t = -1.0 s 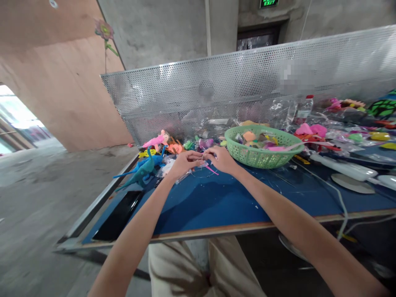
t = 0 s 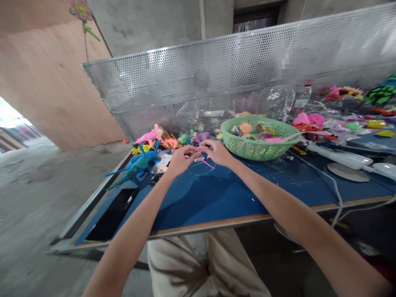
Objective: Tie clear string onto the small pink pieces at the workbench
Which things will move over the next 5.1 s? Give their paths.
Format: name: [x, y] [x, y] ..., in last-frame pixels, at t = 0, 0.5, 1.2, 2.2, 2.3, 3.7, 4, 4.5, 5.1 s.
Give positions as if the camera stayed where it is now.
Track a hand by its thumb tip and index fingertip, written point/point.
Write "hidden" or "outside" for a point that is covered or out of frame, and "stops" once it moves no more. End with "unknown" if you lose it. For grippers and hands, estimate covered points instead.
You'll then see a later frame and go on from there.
left hand: [202, 153]/[199, 153] [201, 154]/[199, 155] [198, 158]/[199, 162] [198, 147]/[197, 152] [197, 146]/[197, 149] [196, 148]/[197, 147] [197, 149]/[197, 149] stops

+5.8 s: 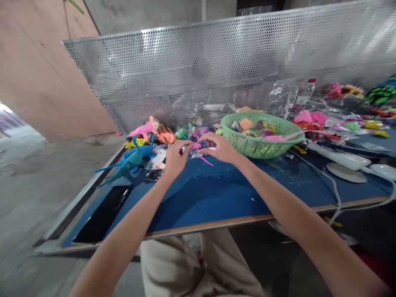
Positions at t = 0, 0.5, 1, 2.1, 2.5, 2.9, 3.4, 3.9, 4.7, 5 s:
left hand: [193, 146]/[195, 145] [194, 149]/[195, 146] [194, 155]/[195, 156] [184, 142]/[189, 141] [196, 150]/[196, 148] [196, 150]/[197, 149] [196, 149]/[197, 149] [196, 149]/[197, 149] [189, 144]/[192, 145] [190, 146]/[193, 149]
right hand: [199, 151]/[198, 144] [198, 151]/[196, 152] [201, 148]/[198, 150] [207, 137]/[207, 140] [206, 135]/[206, 140] [206, 135]/[206, 138] [206, 136]/[206, 140] [206, 136]/[206, 140] [197, 146]/[199, 149] [198, 147]/[199, 150]

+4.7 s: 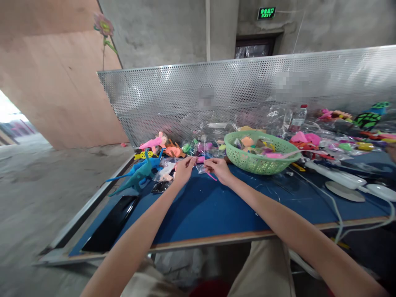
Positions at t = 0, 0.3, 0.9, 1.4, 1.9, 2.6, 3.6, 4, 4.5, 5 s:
left hand: [196, 158]/[199, 159] [197, 160]/[200, 163] [198, 161]/[199, 165] [200, 164]/[200, 168] [205, 172]/[205, 168] [204, 170]/[203, 171] [197, 163]/[195, 164] [195, 166]/[202, 161] stops

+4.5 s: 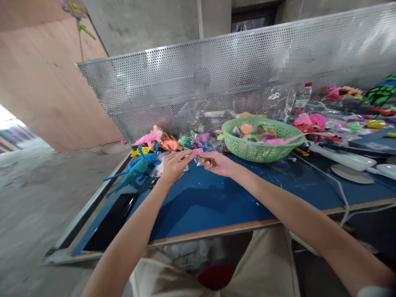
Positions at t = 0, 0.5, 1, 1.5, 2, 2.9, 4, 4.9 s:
left hand: [188, 157]/[197, 153] [191, 158]/[199, 153] [194, 159]/[200, 151] [195, 158]/[198, 150] [195, 158]/[197, 151] [197, 157]/[199, 153] [204, 167]/[197, 159] [197, 160]/[199, 157]

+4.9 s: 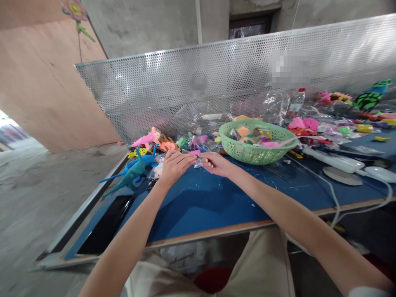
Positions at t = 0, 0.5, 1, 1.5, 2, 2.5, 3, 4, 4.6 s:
right hand: [196, 155]/[202, 158] [198, 151]/[195, 151] [199, 153]/[194, 152] [198, 154]/[195, 155] [196, 156]/[197, 160] stops

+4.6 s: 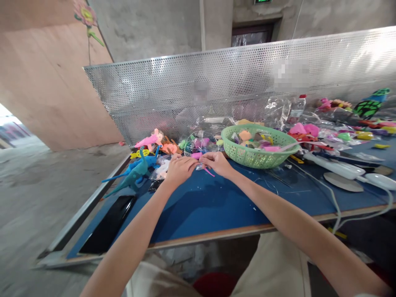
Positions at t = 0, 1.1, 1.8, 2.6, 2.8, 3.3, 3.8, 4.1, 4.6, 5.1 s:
left hand: [198, 163]/[197, 164] [203, 172]/[199, 162] [203, 163]/[205, 164] [203, 164]/[200, 164] [200, 165]/[199, 164] [195, 166]/[200, 165] [192, 156]/[191, 152] [191, 155]/[193, 154] [188, 153]/[189, 154] [188, 154]/[188, 158]
right hand: [199, 159]/[200, 163] [200, 159]/[201, 161] [200, 158]/[201, 159] [202, 156]/[203, 160] [205, 153]/[205, 156] [208, 148]/[207, 150] [215, 142]/[215, 147] [213, 145]/[212, 148] [212, 146]/[211, 152] [211, 146]/[216, 157]

